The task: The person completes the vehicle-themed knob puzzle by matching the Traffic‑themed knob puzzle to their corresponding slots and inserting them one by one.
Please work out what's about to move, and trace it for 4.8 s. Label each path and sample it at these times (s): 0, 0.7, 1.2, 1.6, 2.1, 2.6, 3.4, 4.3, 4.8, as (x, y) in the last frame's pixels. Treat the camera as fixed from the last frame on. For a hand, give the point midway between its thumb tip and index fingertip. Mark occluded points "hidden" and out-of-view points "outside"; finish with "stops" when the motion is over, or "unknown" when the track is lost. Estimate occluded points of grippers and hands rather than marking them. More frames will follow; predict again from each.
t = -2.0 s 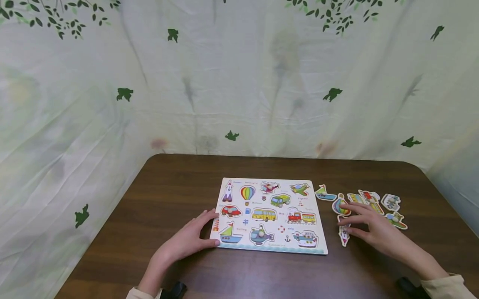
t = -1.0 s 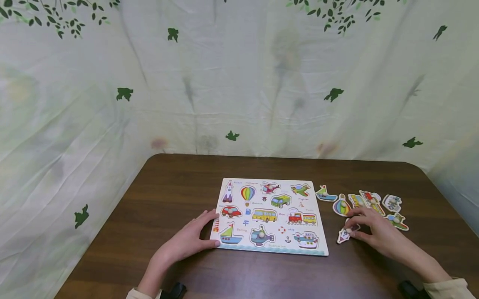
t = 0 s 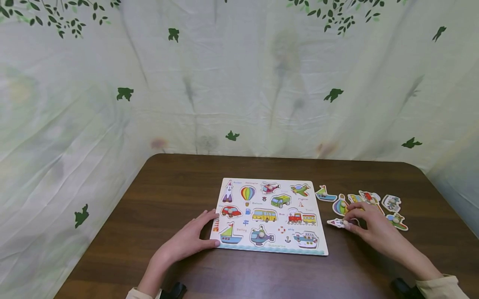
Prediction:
rocket puzzle piece: (338, 223) (326, 216) (315, 212) (300, 206) (286, 203) (274, 199) (255, 193) (242, 191) (235, 188)
right hand: (337, 225) (325, 220) (315, 215) (301, 210) (284, 206) (273, 203) (254, 197) (238, 192) (229, 190)

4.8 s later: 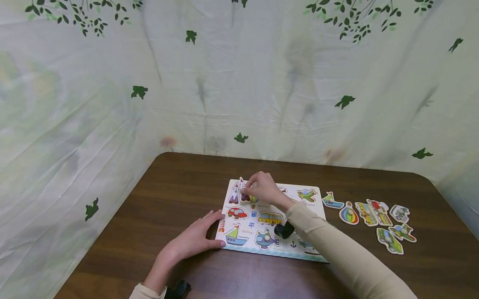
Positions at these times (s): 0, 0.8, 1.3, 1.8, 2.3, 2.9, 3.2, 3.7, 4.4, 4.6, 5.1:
rocket puzzle piece: (242, 189) (237, 189) (234, 194) stops
right hand: (236, 191) (230, 191) (229, 193) (228, 193) (232, 193) (237, 188) (247, 191) (269, 195) (295, 198) (303, 198) (314, 197)

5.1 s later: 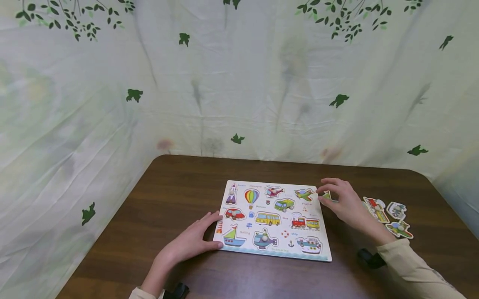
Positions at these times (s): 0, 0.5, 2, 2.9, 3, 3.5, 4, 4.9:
sailboat puzzle piece: (327, 196) (327, 196) (327, 200) (313, 201) (311, 201) (294, 208) (286, 209) (264, 220)
right hand: (311, 196) (317, 195) (321, 200) (308, 202) (305, 203) (290, 208) (281, 211) (260, 220)

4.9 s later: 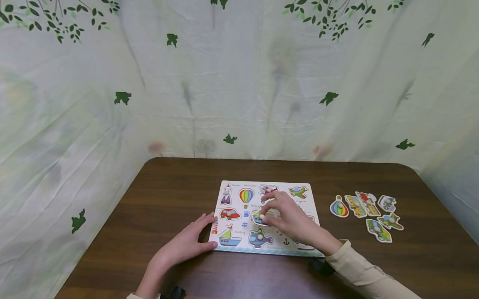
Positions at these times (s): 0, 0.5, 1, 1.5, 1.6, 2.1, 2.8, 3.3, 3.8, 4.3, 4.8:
sailboat puzzle piece: (260, 218) (250, 223) (240, 230) (231, 236) stops
right hand: (255, 219) (245, 224) (235, 229) (226, 234) (225, 235) (221, 237) (221, 238) (231, 228) (248, 218) (267, 215) (288, 212)

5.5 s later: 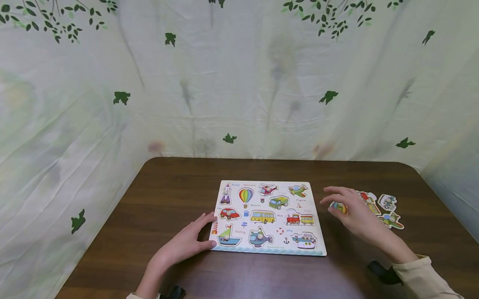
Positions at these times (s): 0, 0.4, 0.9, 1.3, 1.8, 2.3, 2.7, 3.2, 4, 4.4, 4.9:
hot-air balloon puzzle piece: (339, 208) (339, 208) (339, 207) (339, 208) (339, 207) (338, 207) (337, 205) (332, 204) (318, 206) (310, 206) (303, 205)
right hand: (318, 208) (330, 207) (333, 205) (333, 206) (333, 206) (333, 206) (332, 204) (327, 206) (314, 208) (307, 208) (300, 208)

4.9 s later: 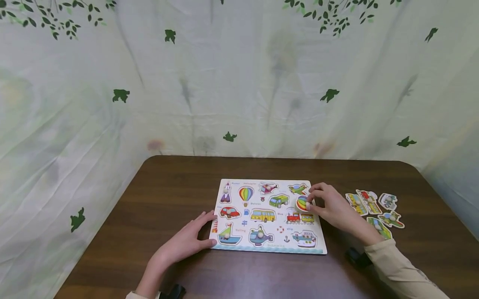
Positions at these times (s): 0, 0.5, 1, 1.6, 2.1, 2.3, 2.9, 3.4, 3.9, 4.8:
hot-air balloon puzzle piece: (303, 203) (297, 200) (288, 198) (279, 196) (272, 194) (268, 193) (258, 190) (250, 191) (244, 193) (243, 194)
right hand: (301, 207) (294, 205) (284, 202) (275, 200) (267, 199) (263, 198) (253, 194) (244, 194) (240, 195) (239, 196)

